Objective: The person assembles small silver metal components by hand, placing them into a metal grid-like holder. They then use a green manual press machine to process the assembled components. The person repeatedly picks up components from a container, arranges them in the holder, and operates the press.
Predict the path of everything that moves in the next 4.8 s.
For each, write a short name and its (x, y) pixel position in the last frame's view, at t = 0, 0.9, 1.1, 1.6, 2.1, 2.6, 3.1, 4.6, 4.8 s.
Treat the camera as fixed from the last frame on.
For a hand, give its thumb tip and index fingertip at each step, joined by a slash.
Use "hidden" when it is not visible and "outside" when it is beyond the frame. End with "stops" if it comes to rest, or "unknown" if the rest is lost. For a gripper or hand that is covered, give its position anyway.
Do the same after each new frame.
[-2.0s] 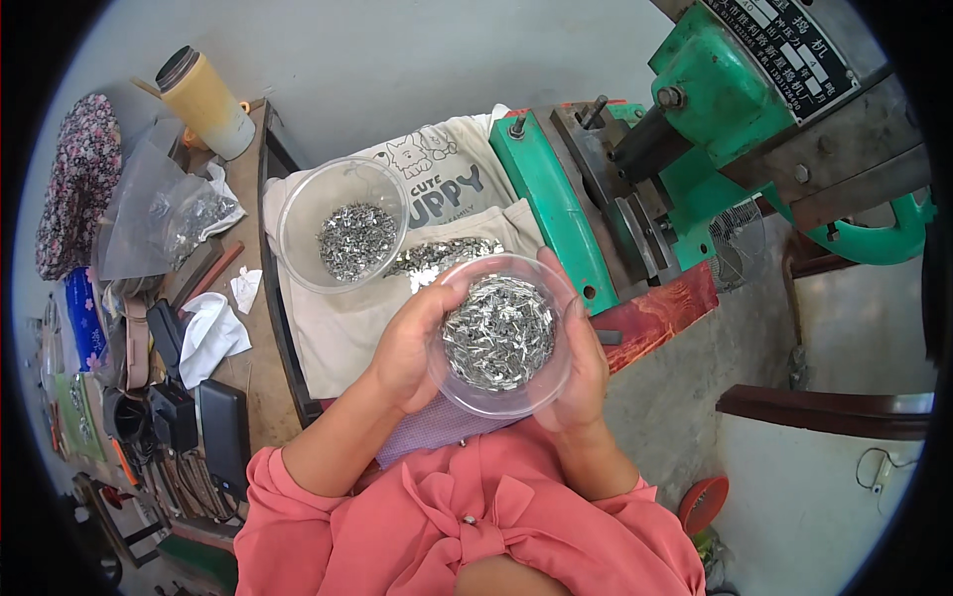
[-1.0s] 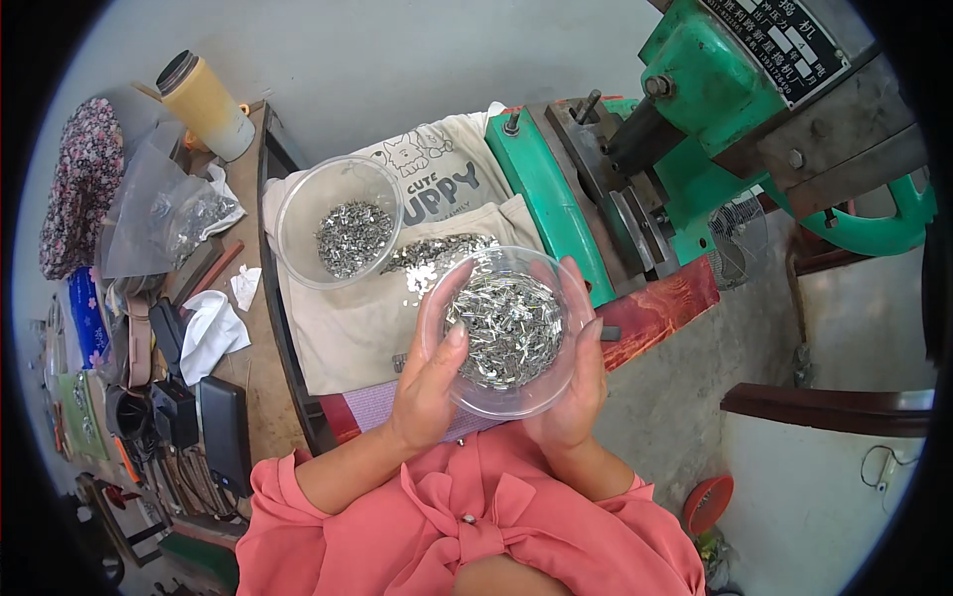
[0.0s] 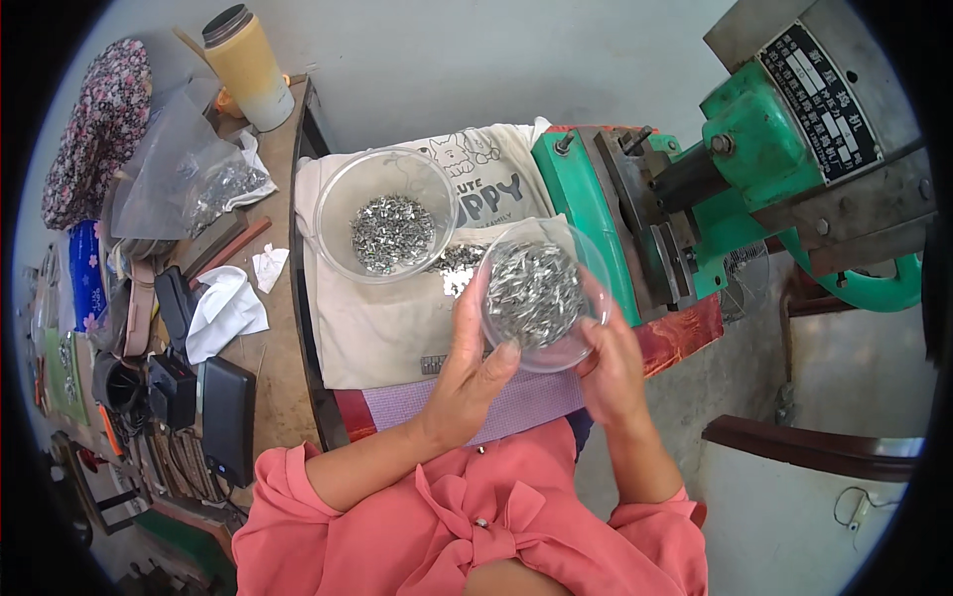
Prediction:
small clear plastic bowl of silver metal pieces: (541, 295) (523, 193) (519, 193) (506, 197) (505, 202) (502, 206) (506, 198) stops
left hand: (517, 344)/(482, 257) (463, 359)/(495, 335) (463, 357)/(496, 331) (454, 355)/(495, 329) (444, 352)/(486, 334) (432, 377)/(467, 353) (430, 376)/(470, 351) (446, 372)/(482, 348) (446, 372)/(480, 349)
right hand: (583, 320)/(576, 271) (567, 185)/(543, 161) (552, 172)/(530, 157) (530, 165)/(495, 162) (507, 160)/(483, 171) (484, 168)/(465, 176) (487, 187)/(492, 183) (526, 254)/(524, 247) (519, 243)/(519, 235)

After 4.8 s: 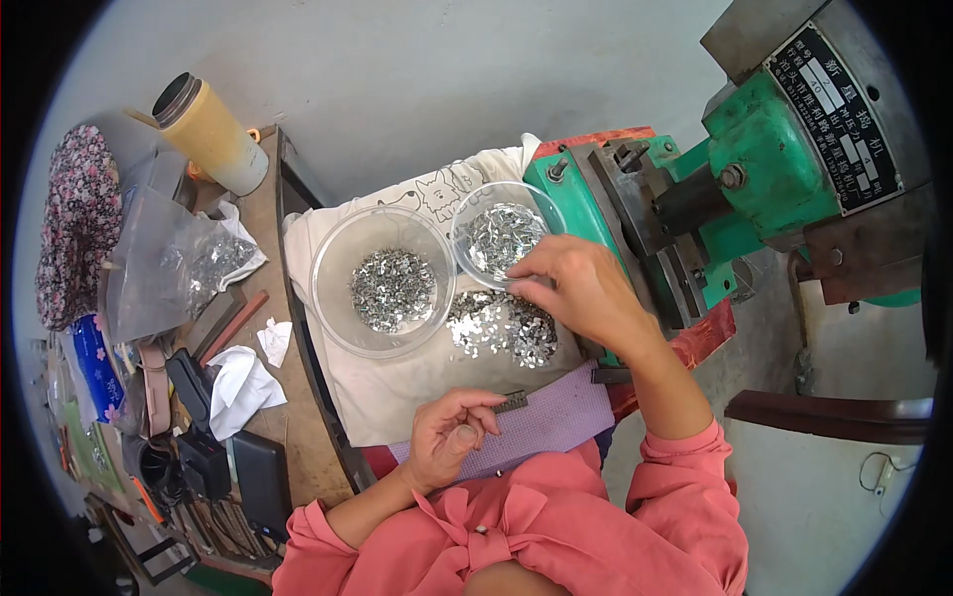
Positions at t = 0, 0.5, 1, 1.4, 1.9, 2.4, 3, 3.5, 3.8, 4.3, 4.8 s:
thin metal pin: hidden hidden hidden hidden hidden (494, 221) (529, 218) (514, 200) (510, 201) (538, 193) (531, 182)
left hand: (466, 433)/(497, 395) (463, 434)/(497, 397) (458, 434)/(493, 396) (459, 432)/(492, 397) (458, 432)/(492, 393) (464, 388)/(484, 380) (500, 219)/(524, 253) (511, 190)/(512, 216) (510, 187)/(504, 207) (537, 184)/(529, 210) (525, 176)/(529, 197)
right hand: (523, 284)/(522, 274) (489, 244)/(496, 239) (488, 237)/(489, 230) (483, 239)/(481, 228) (485, 252)/(486, 234) (498, 224)/(501, 226) (535, 218)/(528, 219) (516, 207)/(508, 208) (513, 208)/(500, 195) (545, 195)/(527, 193) (538, 184)/(528, 188)

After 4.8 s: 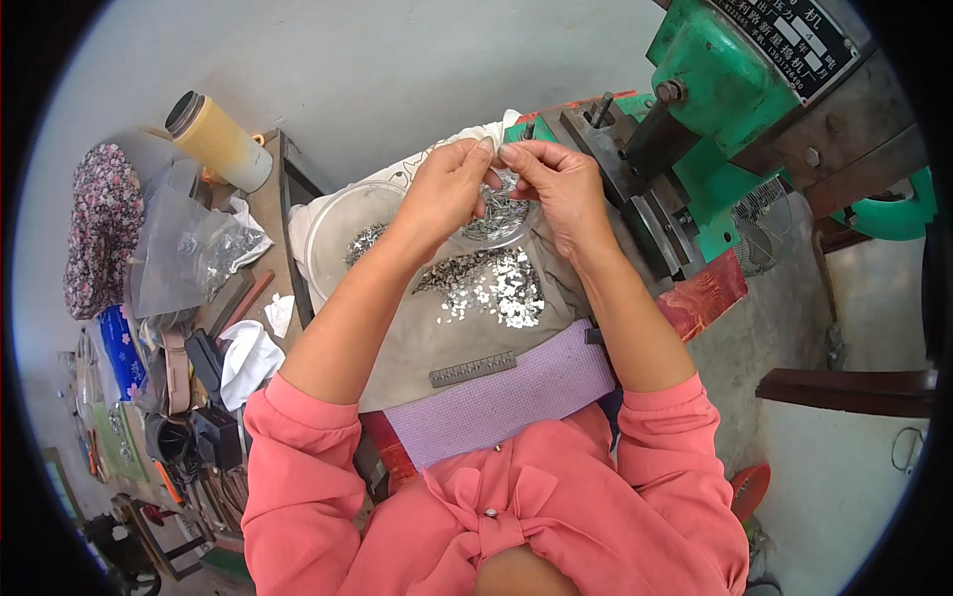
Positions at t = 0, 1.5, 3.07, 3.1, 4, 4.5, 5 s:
thin metal pin: (499, 146) (485, 358) hidden hidden hidden hidden hidden
left hand: (490, 141)/(501, 162) (482, 380)/(485, 366) (484, 377)/(478, 365) (484, 376)/(478, 365) (451, 397)/(441, 368) (430, 400)/(418, 376) (435, 399)/(425, 380)
right hand: (504, 147)/(498, 153) (495, 337)/(495, 328) (492, 337)/(494, 328) (492, 337)/(494, 328) (490, 342)/(492, 333) (474, 350)/(476, 341) (441, 368)/(445, 359)

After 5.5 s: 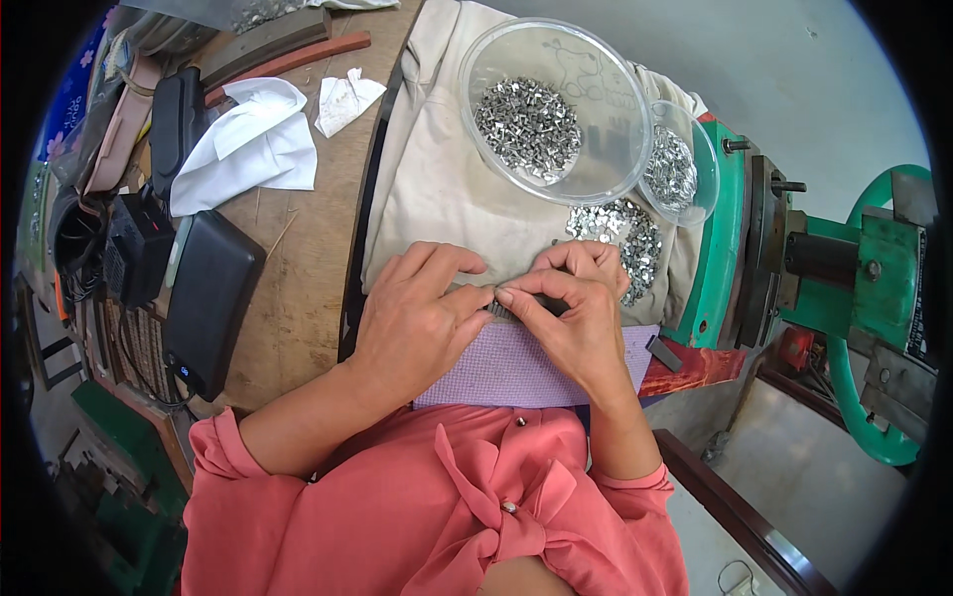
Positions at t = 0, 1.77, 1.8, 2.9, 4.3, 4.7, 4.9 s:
right hand: (502, 301)/(513, 288) (516, 309)/(531, 293) (517, 311)/(533, 294) (537, 315)/(551, 301) (554, 319)/(568, 307) (556, 319)/(570, 306) (564, 321)/(576, 310)

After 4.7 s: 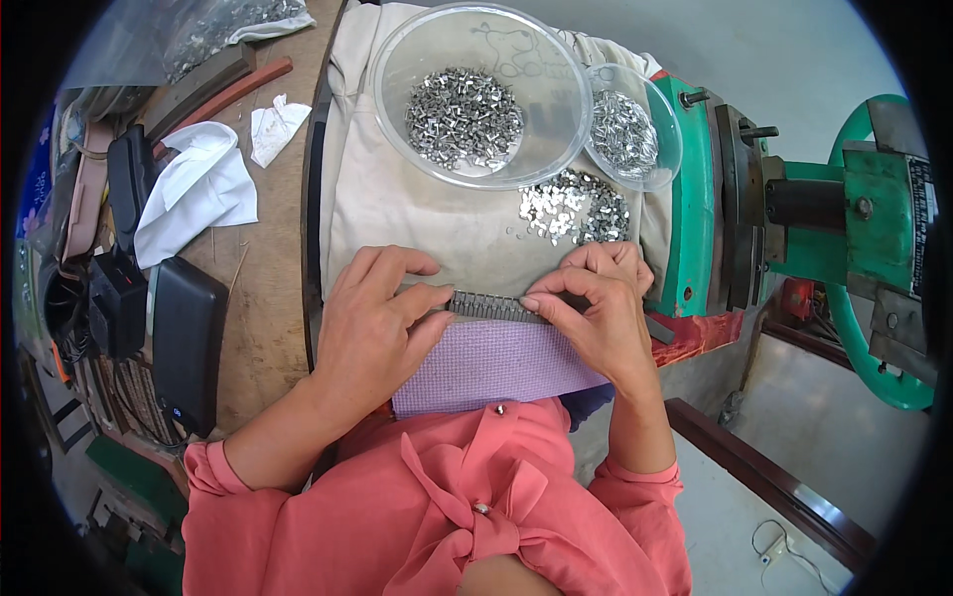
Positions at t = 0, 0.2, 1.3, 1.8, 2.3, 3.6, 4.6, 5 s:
right hand: (528, 308)/(541, 293) (538, 309)/(549, 296) (527, 308)/(544, 295) (539, 312)/(550, 296) (548, 312)/(556, 298) (543, 309)/(548, 287) (580, 241)/(589, 230) (610, 152)/(616, 147)

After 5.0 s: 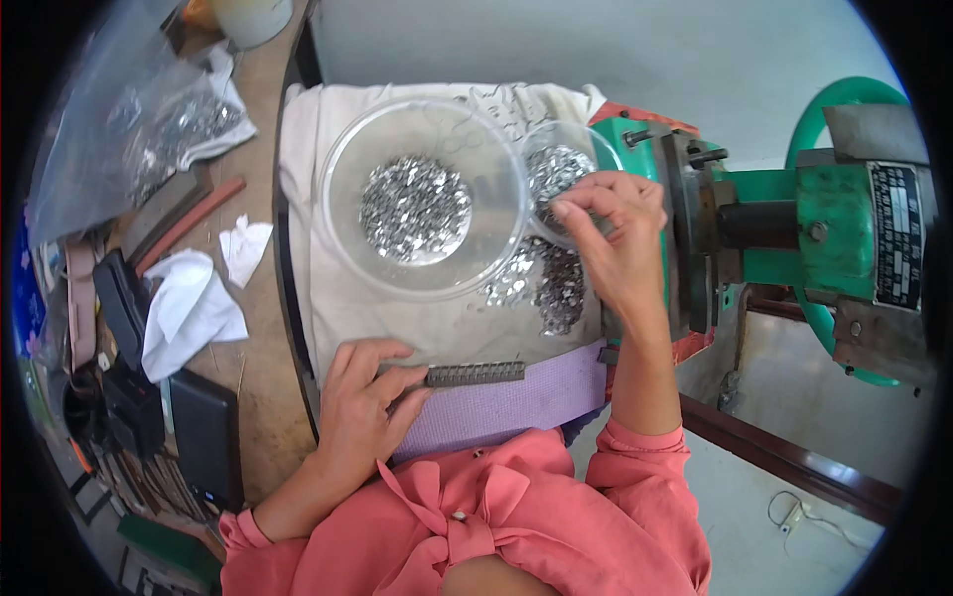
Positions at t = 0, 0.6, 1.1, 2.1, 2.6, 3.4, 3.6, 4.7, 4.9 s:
right hand: (560, 210)/(565, 204) (470, 372)/(464, 357) (451, 372)/(450, 358) (454, 358)/(461, 342) (596, 189)/(601, 186) (450, 372)/(448, 354) (442, 369)/(445, 354) (606, 360)/(624, 342) (606, 360)/(623, 341)

